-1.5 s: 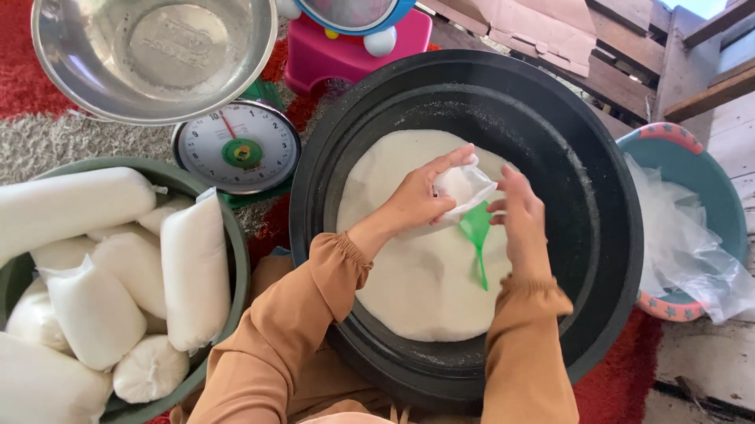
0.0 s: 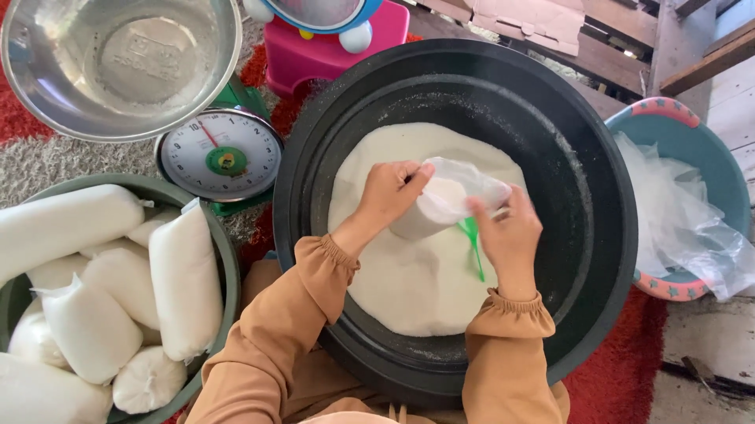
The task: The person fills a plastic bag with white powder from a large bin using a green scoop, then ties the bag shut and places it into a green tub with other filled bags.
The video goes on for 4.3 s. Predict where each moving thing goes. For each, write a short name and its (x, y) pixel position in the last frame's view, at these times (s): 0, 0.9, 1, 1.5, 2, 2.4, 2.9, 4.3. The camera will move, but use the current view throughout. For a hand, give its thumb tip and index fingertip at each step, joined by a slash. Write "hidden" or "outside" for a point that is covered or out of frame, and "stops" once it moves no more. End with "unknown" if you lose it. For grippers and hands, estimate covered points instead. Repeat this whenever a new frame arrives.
clear plastic bag of white powder: (439, 201) (440, 204) (439, 202) (438, 204) (434, 204) (435, 206) (438, 209) (492, 214)
left hand: (430, 170)/(416, 196) (428, 166)/(413, 194) (427, 165)/(410, 195) (427, 171)/(412, 198) (429, 172)/(411, 198) (430, 173)/(413, 201) (452, 219)/(445, 187) (466, 214)/(476, 187)
right hand: (465, 201)/(493, 192) (507, 201)/(502, 186) (521, 191)/(517, 182) (455, 224)/(485, 180) (440, 210)/(452, 215) (449, 216)/(461, 212) (466, 211)/(474, 214) (566, 198)/(520, 214)

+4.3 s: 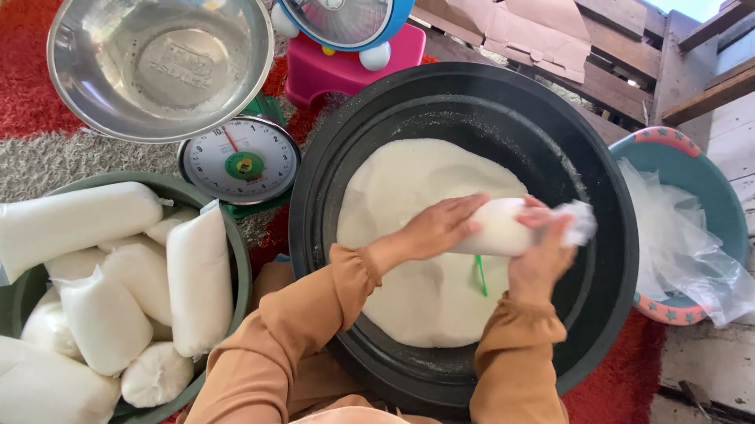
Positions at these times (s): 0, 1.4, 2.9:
clear plastic bag of white powder: (500, 226) (487, 237) (497, 259)
left hand: (476, 225)/(486, 199) (516, 267)/(530, 217) (462, 183)/(477, 171)
right hand: (573, 214)/(528, 228) (590, 239)/(533, 257) (620, 255)/(563, 290)

